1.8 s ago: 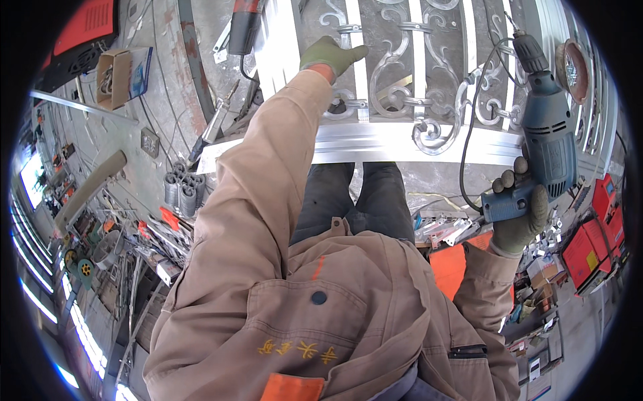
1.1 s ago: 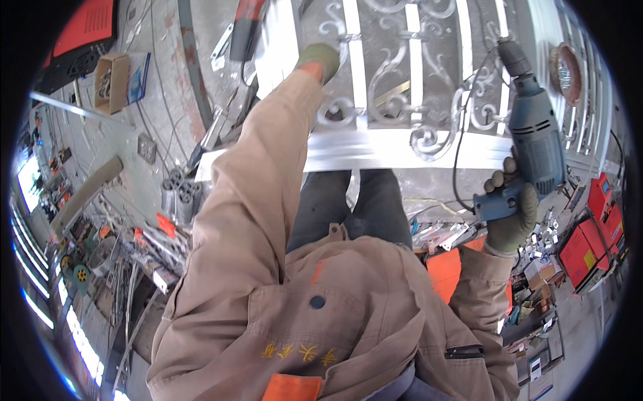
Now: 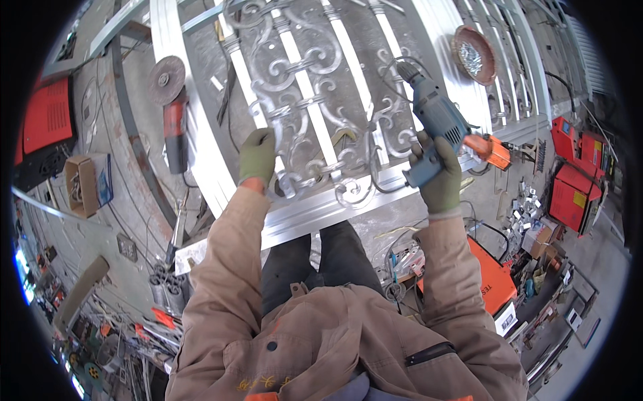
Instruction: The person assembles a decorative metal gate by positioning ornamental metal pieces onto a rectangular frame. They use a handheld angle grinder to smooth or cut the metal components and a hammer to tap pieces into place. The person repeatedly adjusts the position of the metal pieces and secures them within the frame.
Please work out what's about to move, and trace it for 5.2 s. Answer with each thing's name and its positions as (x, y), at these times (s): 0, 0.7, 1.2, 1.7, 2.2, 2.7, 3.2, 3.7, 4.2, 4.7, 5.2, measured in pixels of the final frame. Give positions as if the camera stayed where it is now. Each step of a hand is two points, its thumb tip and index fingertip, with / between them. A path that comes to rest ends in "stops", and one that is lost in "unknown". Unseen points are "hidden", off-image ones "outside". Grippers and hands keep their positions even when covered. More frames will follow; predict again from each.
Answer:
blue-gray electric drill: (437, 115) (433, 3) outside (427, 3) stops
small silver scroll ornament: (271, 142) (260, 170) (264, 167) (260, 176) (270, 151) (300, 128) (302, 129) (305, 128) (305, 128) (251, 148) (264, 144)
large silver scroll ornament: (283, 42) (283, 42) (283, 42) (281, 28) (326, 40) (439, 85) (434, 103) (426, 100) (413, 104) (326, 33) (318, 28)
left hand: (270, 133)/(271, 131) (257, 173)/(259, 169) (262, 169)/(265, 165) (259, 179)/(261, 174) (263, 152)/(265, 148) (293, 122)/(293, 119) (297, 124)/(297, 121) (300, 124)/(301, 121) (299, 124)/(301, 122) (249, 145)/(252, 143) (258, 145)/(262, 141)
right hand: (442, 139)/(426, 131) (438, 4)/(423, 3) (431, 9)/(426, 15) (259, 41)/(286, 34) (287, 19)/(291, 25) (426, 99)/(407, 84) (420, 125)/(407, 112) (413, 133)/(404, 118) (398, 127)/(393, 116) (306, 44)/(325, 38) (296, 35)/(319, 23)

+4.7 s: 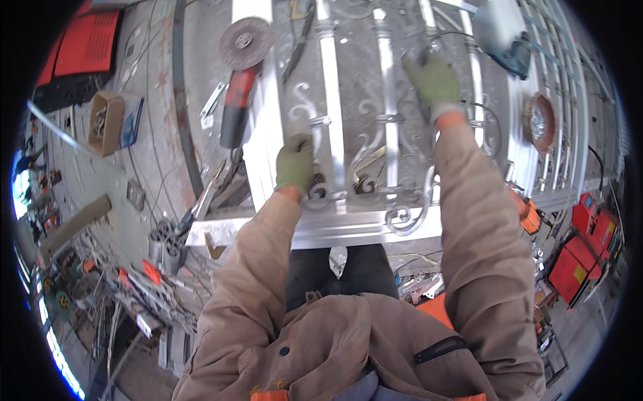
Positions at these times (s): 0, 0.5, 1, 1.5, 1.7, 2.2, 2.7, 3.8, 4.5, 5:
small silver scroll ornament: (313, 143) (327, 143) (325, 144) (325, 143) (325, 145) (315, 162) (311, 163) (307, 165) (317, 147) (318, 144)
left hand: (314, 139)/(315, 138) (321, 142)/(324, 138) (322, 141)/(322, 137) (320, 138)/(322, 135) (320, 135)/(322, 133) (335, 125)/(324, 126) (336, 121)/(329, 126) (338, 121)/(331, 118) (345, 133)/(332, 131) (337, 127)/(332, 126)
right hand: (407, 60)/(422, 59) (394, 45)/(418, 41) (347, 181)/(349, 172) (342, 198)/(345, 189) (345, 196)/(354, 187) (341, 196)/(347, 190) stops

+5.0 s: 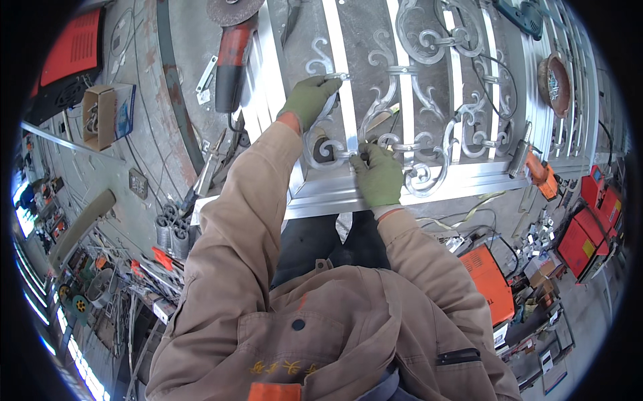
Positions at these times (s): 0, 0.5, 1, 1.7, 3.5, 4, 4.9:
small silver scroll ornament: (323, 102) (324, 102) (323, 103) (325, 102) (368, 106) (386, 95) (372, 130)
small silver scroll ornament: (447, 148) (447, 148) (447, 148) (447, 148) (467, 151) (481, 156) (481, 156)
left hand: (344, 81)/(337, 83) (332, 88)/(337, 92) (332, 90)/(336, 89) (322, 97)/(320, 97) (364, 107)/(356, 99) (383, 92)/(377, 89) (386, 83)/(382, 81)
right hand: (355, 158)/(362, 152) (354, 159)/(362, 152) (354, 159)/(361, 151) (353, 159)/(360, 151) (442, 92)/(445, 86) (413, 131)/(413, 122) (411, 155)/(413, 142)

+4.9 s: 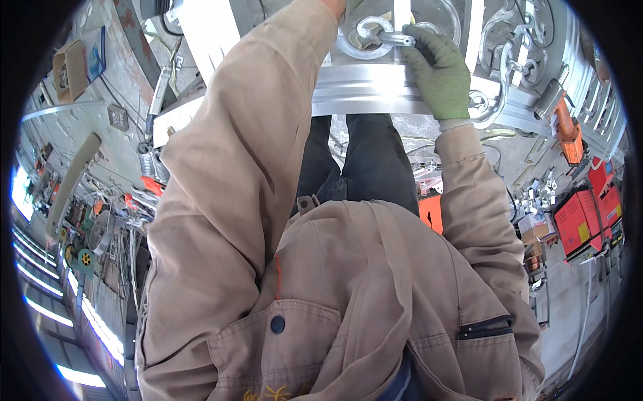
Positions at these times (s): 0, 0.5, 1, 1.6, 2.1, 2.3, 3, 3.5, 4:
small silver scroll ornament: (354, 18) (353, 26) (362, 8) outside outside outside outside stops

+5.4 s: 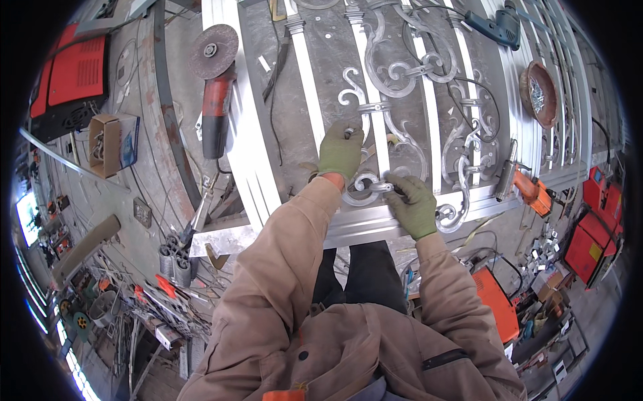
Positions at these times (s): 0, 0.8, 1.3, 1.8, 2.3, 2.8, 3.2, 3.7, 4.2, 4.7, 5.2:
small silver scroll ornament: (360, 132) (304, 145) (308, 141) stops
left hand: (359, 131)/(356, 128) (305, 146)/(303, 138) (308, 141)/(305, 136) (309, 138)/(307, 134) (308, 138)/(306, 134) (308, 137)/(309, 131) (311, 138)/(305, 134) (312, 141)/(308, 134) (315, 132)/(318, 130) (317, 134)/(316, 132) (314, 133)/(309, 127)
right hand: (389, 195)/(389, 180) (342, 200)/(342, 185) (338, 203)/(338, 187) (336, 196)/(339, 182) (337, 194)/(338, 185) (338, 193)/(339, 185) (338, 193)/(340, 186) (338, 193)/(340, 187) (339, 192)/(340, 185) (341, 192)/(339, 184) (345, 190)/(342, 180)

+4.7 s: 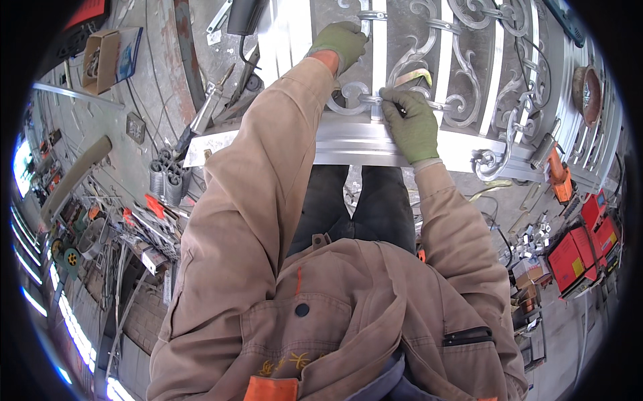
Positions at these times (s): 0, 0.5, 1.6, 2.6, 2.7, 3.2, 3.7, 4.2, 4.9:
blue-gray electric drill: hidden hidden hidden hidden (568, 66) (448, 37) (407, 16) (396, 9) (389, 5)
small silver scroll ornament: (356, 44) (355, 41) (351, 45) (353, 51) (355, 52) (368, 43) (374, 42) (379, 41) (380, 40)
left hand: (367, 36)/(362, 36) (362, 36)/(353, 30) (359, 40)/(354, 42) (356, 48)/(355, 47) (357, 48)/(357, 47) (367, 42)/(364, 40) (369, 43)/(368, 41) (373, 43)/(373, 43) (374, 43)/(373, 45)

